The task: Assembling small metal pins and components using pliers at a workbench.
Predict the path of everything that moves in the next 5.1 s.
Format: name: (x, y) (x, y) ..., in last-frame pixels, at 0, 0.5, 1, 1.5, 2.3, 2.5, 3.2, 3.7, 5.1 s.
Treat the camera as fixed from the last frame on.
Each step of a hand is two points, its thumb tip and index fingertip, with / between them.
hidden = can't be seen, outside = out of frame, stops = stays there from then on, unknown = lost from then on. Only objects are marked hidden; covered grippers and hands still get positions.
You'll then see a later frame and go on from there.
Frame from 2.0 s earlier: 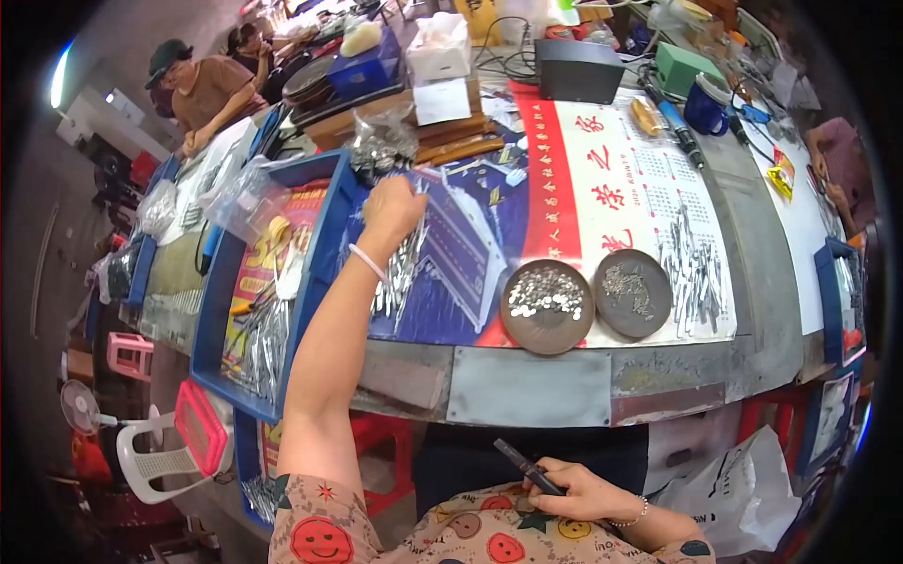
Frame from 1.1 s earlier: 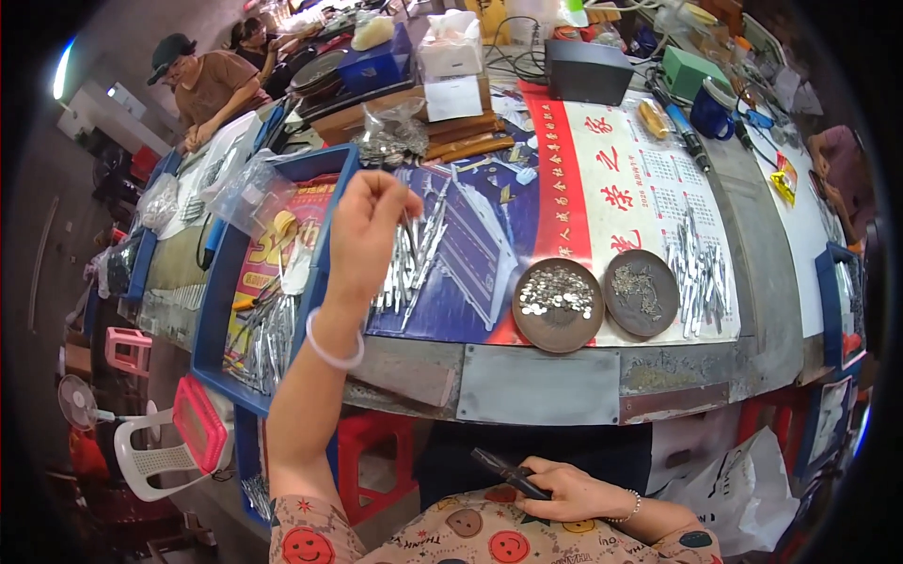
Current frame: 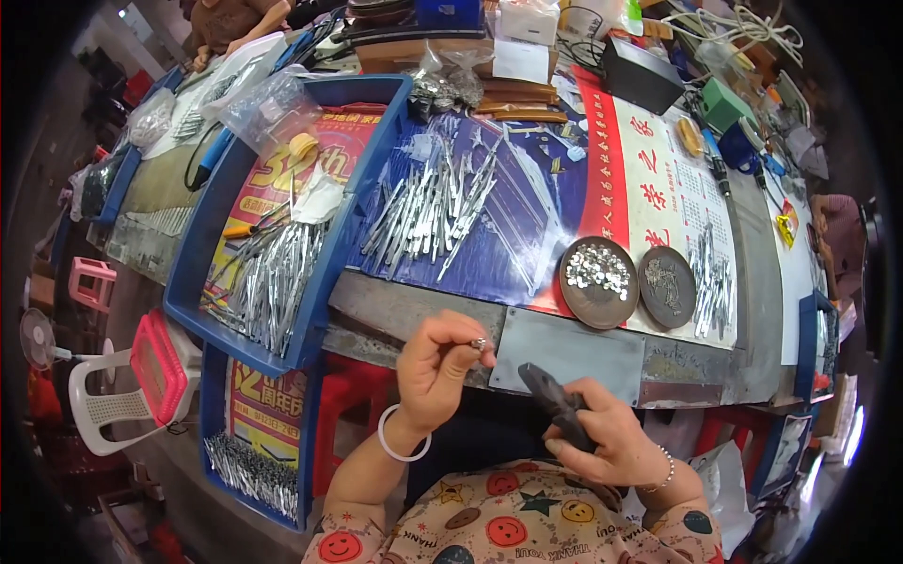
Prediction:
dark pliers: (557, 405) (533, 377) (547, 411) (545, 413) (525, 439) (513, 438) (502, 453) (522, 460) (527, 455)
thin silver metal strip: (478, 345) (470, 350) (463, 356) (491, 383) (478, 395) (459, 397) (453, 420) (304, 441) hidden
left hand: (473, 350)/(475, 342) (484, 358)/(485, 348) (455, 365)/(461, 362) (481, 384)/(486, 388) (471, 398)/(471, 401) (450, 400)/(453, 406) (447, 428)/(447, 434) (292, 436)/(294, 434) (492, 178)/(474, 168)
right hand: (550, 452)/(558, 436) (550, 415)/(561, 389) (554, 452)/(569, 426) (562, 454)/(579, 432) (542, 497)/(547, 478) (530, 490)/(538, 460) (521, 499)/(528, 476) (534, 495)/(542, 477) (536, 489)/(538, 475)

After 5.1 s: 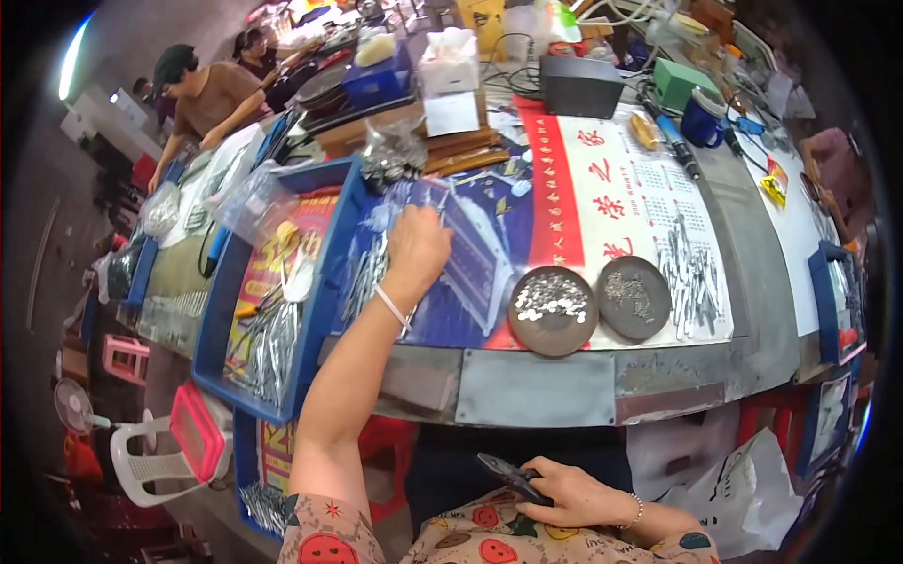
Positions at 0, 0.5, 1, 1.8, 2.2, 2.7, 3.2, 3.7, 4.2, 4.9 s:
dark pliers: (515, 479) (509, 478) (524, 433) (511, 417) (513, 451) (509, 458) (506, 453) (510, 459) (506, 454) (520, 468)
thin silver metal strip: (442, 206) (431, 172) (456, 372) (435, 386) (449, 424) (453, 434) (454, 428) (451, 424) (454, 430) (390, 442)
left hand: (452, 230)/(435, 224) (432, 176)/(427, 182) (451, 376)/(450, 366) (430, 391)/(432, 385) (439, 426)/(446, 427) (446, 435)/(451, 440) (446, 431)/(450, 437) (446, 430)/(448, 433) (448, 434)/(451, 438) (383, 454)/(382, 454)
right hand: (524, 511)/(530, 498) (522, 510)/(525, 493) (523, 475)/(533, 457) (516, 458)/(534, 437) (534, 490)/(544, 467) (540, 489)/(551, 471) (546, 475)/(553, 468) (527, 504)/(542, 476) (545, 483)/(550, 472) (534, 510)/(523, 490)

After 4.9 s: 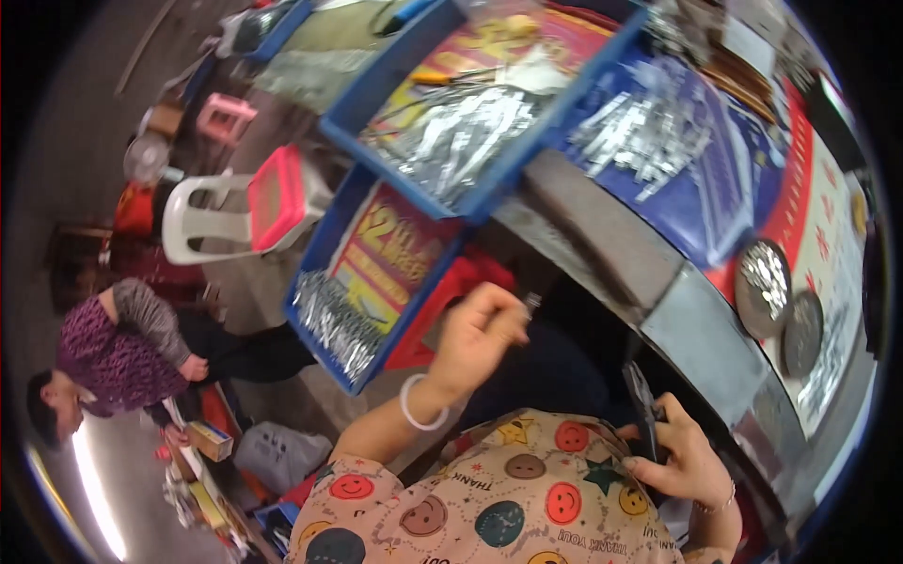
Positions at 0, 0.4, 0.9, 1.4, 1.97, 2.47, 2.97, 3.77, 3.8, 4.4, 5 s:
dark pliers: (646, 416) (607, 411) (608, 413) (639, 418) (644, 421) (564, 545) (604, 414) (704, 302) (710, 313) (673, 388) (638, 402)
thin silver metal strip: (531, 305) (305, 312) hidden hidden hidden hidden hidden hidden hidden hidden hidden
thin silver metal strip: hidden hidden hidden hidden hidden (742, 148) (650, 235) (658, 256) (665, 264) (639, 295) (617, 347)
left hand: (514, 314)/(513, 314) (316, 322)/(316, 325) (531, 420)/(561, 405) (688, 350)/(731, 330) (694, 127)/(678, 116) (739, 134)/(735, 129) (648, 243)/(648, 232) (660, 279)/(666, 271) (662, 280)/(668, 273) (629, 298)/(634, 297) (610, 345)/(611, 350)
right hand: (631, 470)/(629, 440) (608, 456)/(624, 442) (606, 464)/(614, 441) (636, 465)/(641, 447) (638, 467)/(637, 444) outside (600, 484)/(610, 456) (702, 388)/(734, 360) (704, 384)/(734, 357) (662, 439)/(689, 423) (631, 457)/(653, 432)

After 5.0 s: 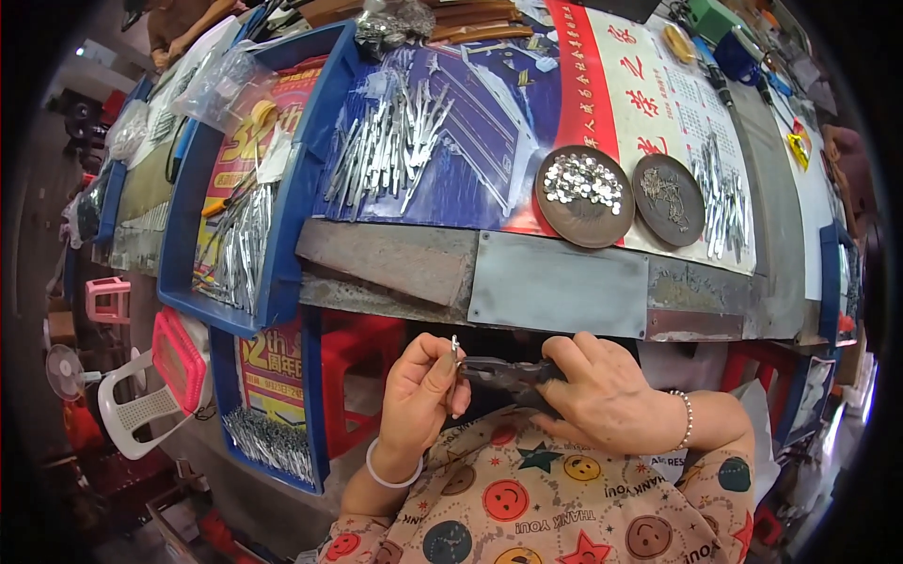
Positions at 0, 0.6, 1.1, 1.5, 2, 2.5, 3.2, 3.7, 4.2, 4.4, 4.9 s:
dark pliers: (519, 378) (515, 377) (515, 378) (513, 376) (507, 369) (507, 391) (520, 389) (480, 408) (497, 399) (484, 409) (552, 390)
thin silver metal strip: (456, 351) (461, 344) (453, 345) (455, 345) (451, 342) (449, 346) (386, 384) (245, 447) hidden hidden hidden
thin silver metal strip: (411, 190) (411, 190) (411, 190) (411, 190) (411, 190) (411, 190) (411, 190) (411, 190) (411, 190) (411, 190) (406, 213)
left hand: (446, 355)/(453, 357) (451, 349)/(454, 355) (445, 350)/(451, 357) (445, 350)/(450, 356) (442, 347)/(447, 355) (439, 350)/(442, 357) (368, 392)/(392, 381) (251, 452)/(249, 447) (231, 444)/(231, 439) (257, 402)/(255, 394) (418, 175)/(404, 169)
right hand: (546, 426)/(553, 394) (551, 415)/(559, 395) (538, 426)/(552, 396) (544, 420)/(552, 392) (553, 396)/(557, 390) (532, 443)/(531, 430) (538, 438)/(532, 424) (505, 440)/(496, 429) (506, 439)/(507, 423) (504, 448)/(501, 429) (562, 425)/(565, 413)

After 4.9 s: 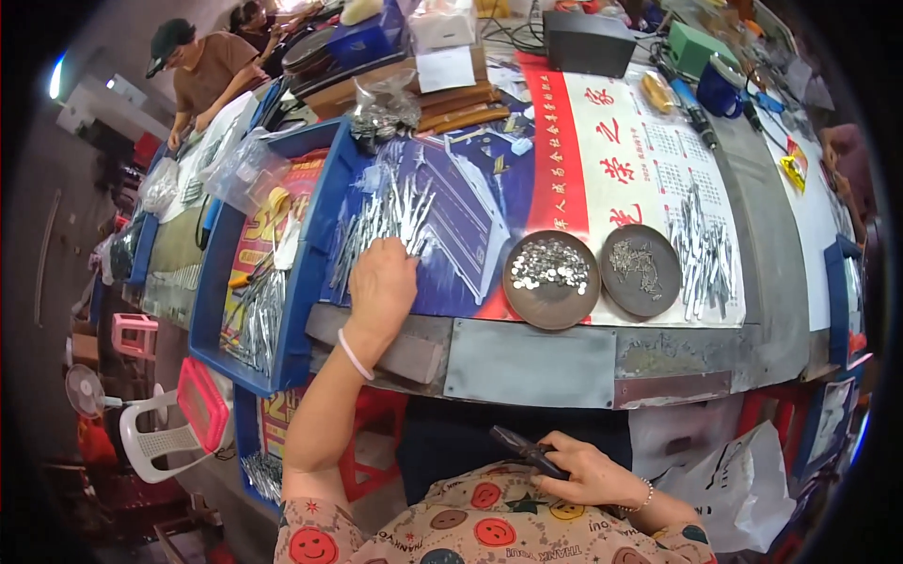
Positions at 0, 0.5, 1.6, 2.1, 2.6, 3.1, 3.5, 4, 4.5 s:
dark pliers: (531, 453) (516, 447) (471, 380) (495, 411) (492, 434) (481, 443) (486, 438) (484, 440) (483, 461)
thin silver metal strip: (389, 305) (384, 330) (410, 359) (392, 367) (425, 410) (431, 406) (427, 408) (429, 407) (314, 445)
left hand: (412, 263)/(399, 258) (382, 342)/(383, 320) (434, 374)/(426, 361) (389, 376)/(398, 370) (418, 414)/(425, 415) (425, 411)/(428, 414) (419, 414)/(424, 419) (420, 415)/(424, 420) (309, 448)/(311, 448)
right hand: (537, 484)/(543, 473) (521, 481)/(529, 469) (497, 433)/(497, 406) (504, 448)/(517, 426) (516, 478)/(517, 449) (498, 496)/(510, 474) (507, 478)/(510, 450) (504, 477)/(514, 460) (494, 507)/(491, 484)

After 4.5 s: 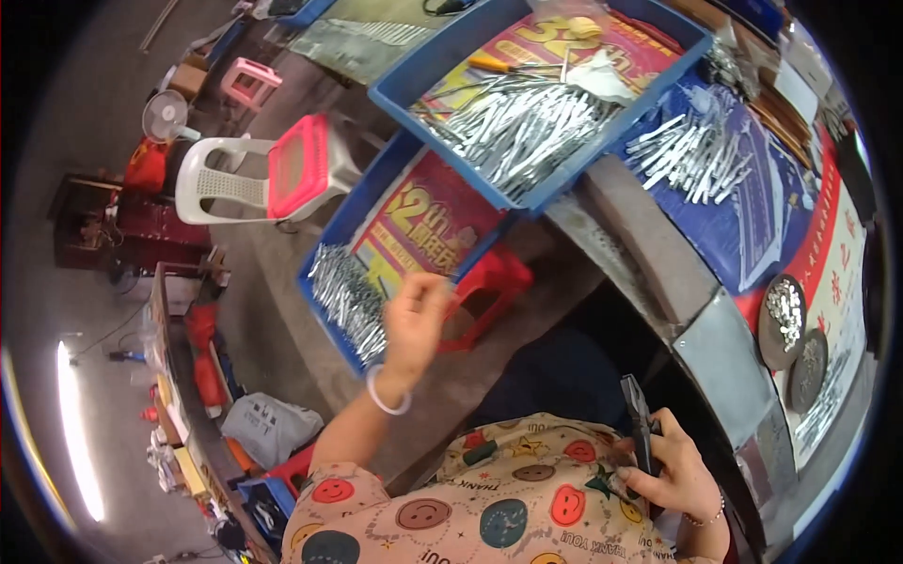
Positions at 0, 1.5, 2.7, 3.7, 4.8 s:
dark pliers: (641, 426) (587, 387) (764, 124) (853, 203) (754, 420)
left hand: (440, 289)/(441, 290) (608, 294)/(628, 380) outside (642, 463)/(643, 449) outside
right hand: (623, 479)/(626, 451) (502, 478)/(492, 394) (771, 163)/(785, 147) (833, 232)/(837, 235) (719, 452)/(713, 449)

